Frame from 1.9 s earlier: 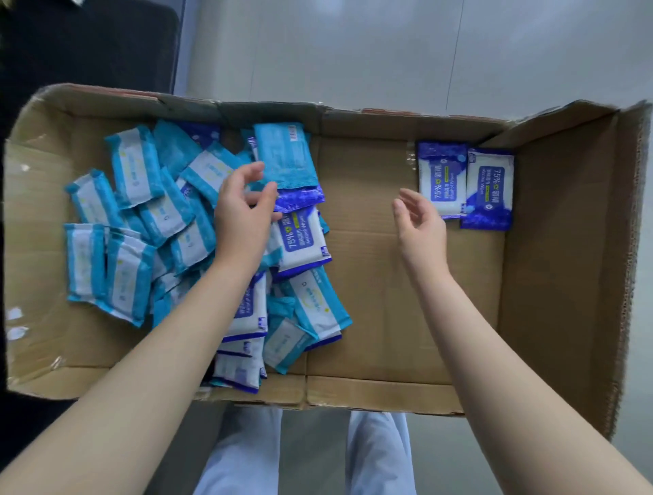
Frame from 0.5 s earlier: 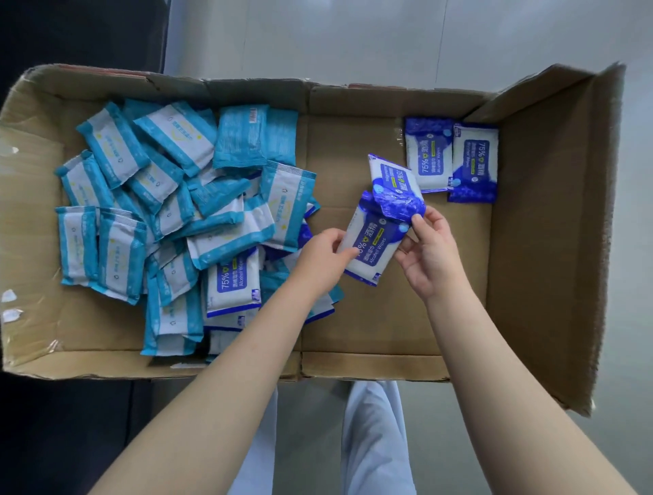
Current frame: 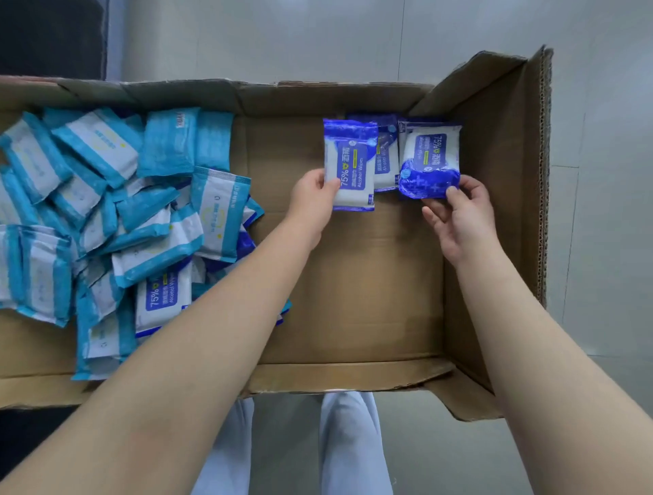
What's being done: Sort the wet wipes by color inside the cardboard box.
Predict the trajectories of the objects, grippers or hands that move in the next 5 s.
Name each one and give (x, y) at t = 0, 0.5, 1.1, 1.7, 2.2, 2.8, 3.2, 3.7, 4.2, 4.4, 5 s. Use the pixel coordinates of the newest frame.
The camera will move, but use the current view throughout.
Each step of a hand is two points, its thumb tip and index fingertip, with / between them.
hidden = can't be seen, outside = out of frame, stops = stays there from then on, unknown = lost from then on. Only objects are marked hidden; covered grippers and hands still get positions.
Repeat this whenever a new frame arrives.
purple and white wipes pack: (350, 165) (377, 150) (377, 150) (377, 150) (377, 150) (377, 150) hidden hidden hidden hidden hidden
purple and white wipes pack: (163, 294) (163, 294) (161, 290) (158, 287) (167, 299) (351, 152) (379, 146) stops
purple and white wipes pack: (241, 245) (241, 245) (241, 245) (229, 255) (269, 236) (434, 160) (440, 152) (429, 155) stops
purple and white wipes pack: (172, 362) (172, 362) (172, 362) (172, 362) (172, 362) (172, 362) (172, 362) (172, 362) (169, 367) (183, 363) (176, 375)
left hand: (335, 179)/(335, 172) (359, 180)/(338, 158) (218, 268)/(213, 224) (162, 306)/(135, 286) (160, 311)/(160, 307) (338, 178)/(332, 166) (364, 164)/(346, 148) (148, 323)/(145, 312) (175, 358)/(153, 351) (180, 358)/(151, 354) (169, 378)/(169, 378)
right hand: (449, 189)/(451, 177) (448, 185)/(450, 183) (280, 258)/(277, 250) (211, 243)/(213, 236) (261, 238)/(266, 236) (446, 165)/(447, 161) (452, 144)/(472, 135) (287, 282)/(293, 270) (252, 293)/(287, 279) (261, 289)/(270, 288) (262, 314)/(268, 320)

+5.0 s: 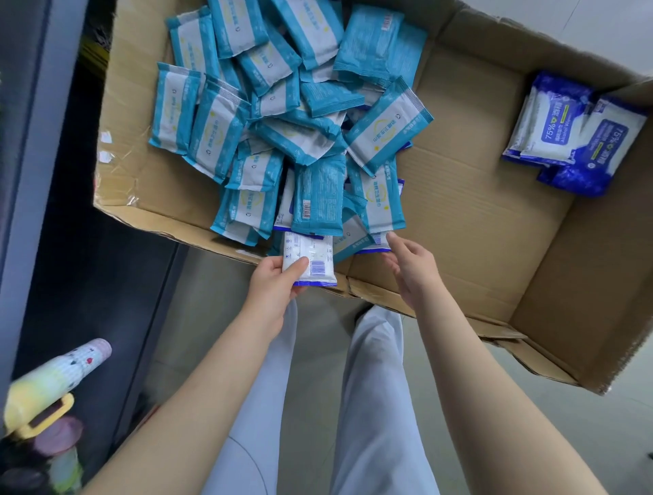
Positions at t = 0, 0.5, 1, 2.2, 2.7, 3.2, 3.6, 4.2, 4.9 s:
purple and white wipes pack: (308, 258) (335, 262) (380, 193) (571, 116) (560, 118) stops
purple and white wipes pack: (380, 241) (434, 232) (444, 216) (602, 149) (603, 145) (610, 146) stops
purple and white wipes pack: hidden hidden hidden hidden hidden hidden hidden (312, 195) (332, 192)
purple and white wipes pack: hidden (375, 220) (375, 220) (375, 220) (375, 220) (375, 220) (375, 220) (375, 220) (382, 235)
left hand: (304, 258)/(296, 258) (324, 269)/(319, 269) (368, 199)/(356, 195) (561, 157)/(550, 132) (551, 130)/(549, 78) (410, 140)/(413, 107) (352, 229)/(358, 189) (330, 194)/(310, 151) (329, 201)/(329, 175)
right hand: (388, 235)/(386, 242) (447, 250)/(448, 250) (455, 229)/(465, 233) (629, 165)/(631, 161) (641, 152)/(643, 152) (496, 172)/(496, 165) (407, 209)/(413, 209) (404, 215)/(388, 223) (405, 232)/(383, 239)

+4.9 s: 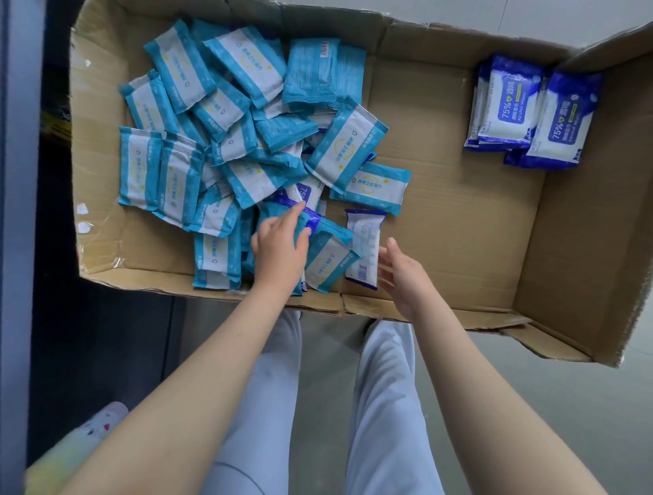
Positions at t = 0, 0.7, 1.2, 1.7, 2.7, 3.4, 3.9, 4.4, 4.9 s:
purple and white wipes pack: (306, 217) (301, 225) (311, 238) (322, 196) (520, 97) (507, 103) stops
purple and white wipes pack: (364, 248) (359, 249) (356, 219) (418, 188) (611, 98) (458, 104) (458, 104) hidden hidden
teal wipes pack: hidden hidden hidden hidden hidden hidden hidden (166, 181) (128, 157)
teal wipes pack: hidden hidden hidden hidden hidden hidden (233, 137) (233, 137) (270, 150)
left hand: (305, 226)/(300, 201) (305, 221)/(304, 221) (306, 221)/(307, 217) (306, 166)/(307, 171) (505, 96)/(486, 78) (194, 109)/(165, 77) (218, 171)/(216, 148) (195, 172)/(186, 166) (171, 155)/(162, 148)
right hand: (386, 241)/(366, 251) (373, 239)/(357, 246) (350, 248)/(351, 245) (424, 215)/(425, 200) (576, 142)/(594, 126) (214, 82)/(220, 53) (272, 161)/(276, 141) (183, 87)/(186, 58) (239, 135)/(246, 111)

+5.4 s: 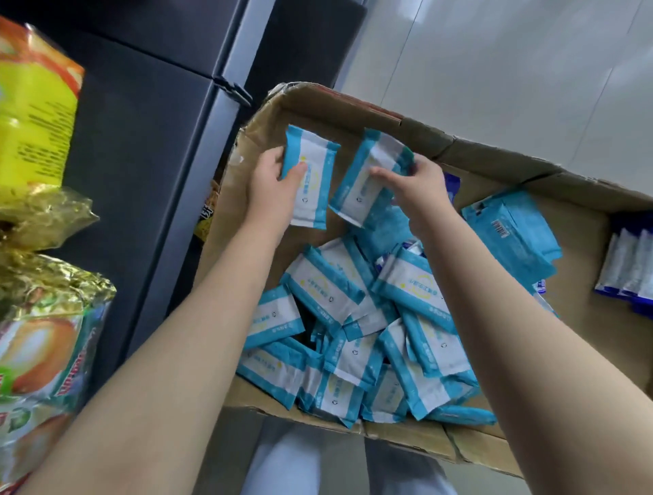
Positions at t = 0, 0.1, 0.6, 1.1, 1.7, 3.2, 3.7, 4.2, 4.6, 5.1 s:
teal wipes pack: (309, 177) (311, 163) (308, 150) (308, 150) (308, 150) hidden hidden hidden hidden hidden
teal wipes pack: (369, 179) (362, 174) (355, 169) (355, 169) (355, 169) hidden hidden hidden hidden hidden
teal wipes pack: (323, 286) (323, 286) (323, 286) (328, 285) (286, 205) (303, 148) (303, 148) (303, 148) (303, 148) hidden
teal wipes pack: (416, 288) (416, 288) (416, 288) (414, 280) (393, 200) (349, 169) (349, 169) (349, 169) (349, 169) hidden
teal wipes pack: (349, 265) (349, 265) (349, 265) (349, 265) (349, 265) (325, 271) (276, 279) (265, 291) (291, 194) (302, 153)
teal wipes pack: (386, 230) (386, 230) (386, 230) (386, 230) hidden (386, 239) (321, 237) (321, 258) (370, 189) (360, 161)
left hand: (300, 165)/(291, 151) (303, 155)/(291, 139) (310, 199)/(301, 179) (333, 285)/(294, 266) (281, 201)/(275, 191) (320, 274)/(302, 265) (266, 279)/(254, 265) (258, 290)/(248, 273) (275, 199)/(271, 178) (283, 148)/(273, 137)
right hand: (371, 169)/(381, 160) (357, 162)/(367, 157) (393, 201)/(404, 194) (409, 276)/(427, 256) (400, 215)/(414, 203) (396, 247)/(392, 239) (349, 230)/(356, 208) (334, 263)/(341, 242) (365, 201)/(385, 193) (359, 171)/(384, 151)

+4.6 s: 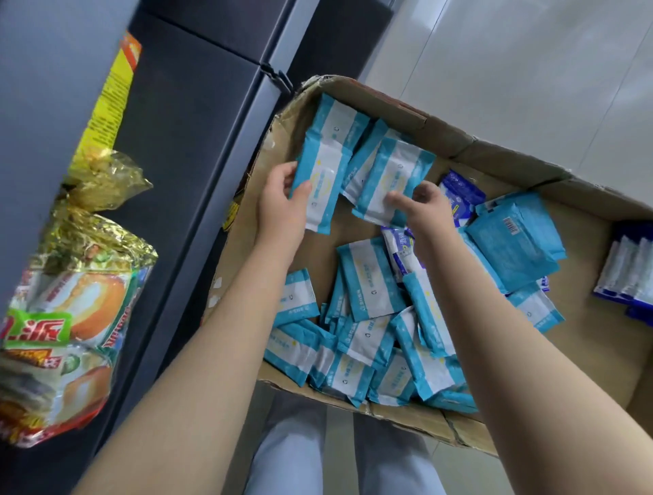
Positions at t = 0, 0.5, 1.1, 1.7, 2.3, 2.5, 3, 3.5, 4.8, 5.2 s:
teal wipes pack: (320, 181) (330, 143) (329, 143) (329, 143) hidden hidden hidden hidden hidden hidden
teal wipes pack: (393, 182) (383, 156) (385, 157) (385, 157) hidden hidden hidden hidden hidden hidden
teal wipes pack: (293, 297) (293, 297) (298, 295) (285, 290) (325, 145) (331, 139) (329, 143) (329, 143) hidden hidden
teal wipes pack: (369, 279) (369, 279) (369, 279) (362, 282) (385, 156) (381, 154) (383, 156) (383, 156) hidden hidden
teal wipes pack: (290, 351) (290, 351) (290, 351) (290, 351) (290, 351) (290, 351) (291, 343) (305, 324) (332, 138) (326, 138)
teal wipes pack: (428, 311) (428, 311) (428, 311) (428, 311) (428, 311) (428, 311) (439, 301) (431, 310) (384, 153) (383, 155)
left hand: (305, 184)/(302, 164) (313, 137)/(304, 126) (288, 273)/(279, 250) (278, 274)/(275, 272) (307, 149)/(299, 130) (315, 138)/(307, 120) (281, 297)/(248, 294) (308, 311)/(276, 305) (317, 133)/(303, 116) (324, 250)/(305, 235)
right hand: (387, 193)/(404, 187) (381, 165)/(405, 148) (414, 262)/(423, 250) (355, 280)/(384, 270) (385, 152)/(401, 150) (384, 145)/(405, 148) (429, 272)/(442, 263) (420, 307)/(431, 277) (387, 156)/(410, 150) (410, 241)/(415, 231)

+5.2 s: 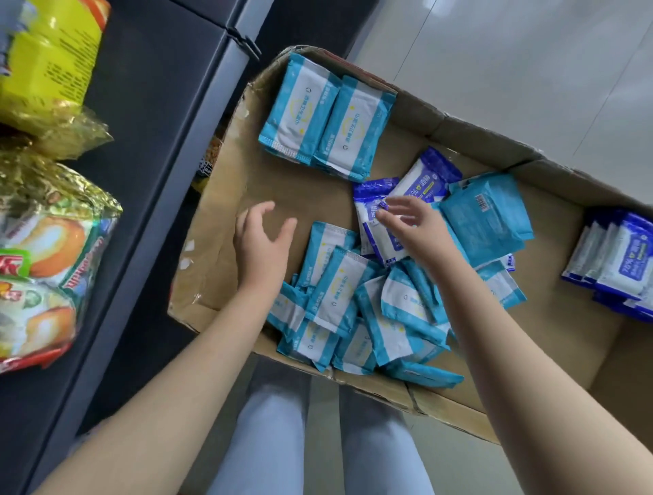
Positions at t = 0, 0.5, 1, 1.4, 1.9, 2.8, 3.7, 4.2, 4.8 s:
teal wipes pack: (288, 309) (276, 293) (269, 247) (273, 229) (273, 229) (279, 229) (255, 252) (257, 239) (268, 217)
teal wipes pack: (325, 251) (325, 251) (325, 251) (327, 257) (340, 279) (346, 270) (336, 262) (320, 230) (360, 217)
left hand: (291, 218)/(275, 203) (271, 276)/(260, 292) (267, 253)/(268, 265) (248, 241)/(255, 252) (300, 277)/(293, 278) (261, 227)/(255, 225) (233, 244)/(232, 240) (234, 233)/(233, 227) (244, 213)/(246, 200)
right hand: (375, 213)/(383, 205) (321, 281)/(329, 261) (317, 245)/(315, 234) (326, 247)/(317, 249) (351, 269)/(337, 273) (336, 289)/(344, 263) (339, 263)/(355, 271) (326, 229)/(328, 224) (362, 221)/(364, 214)

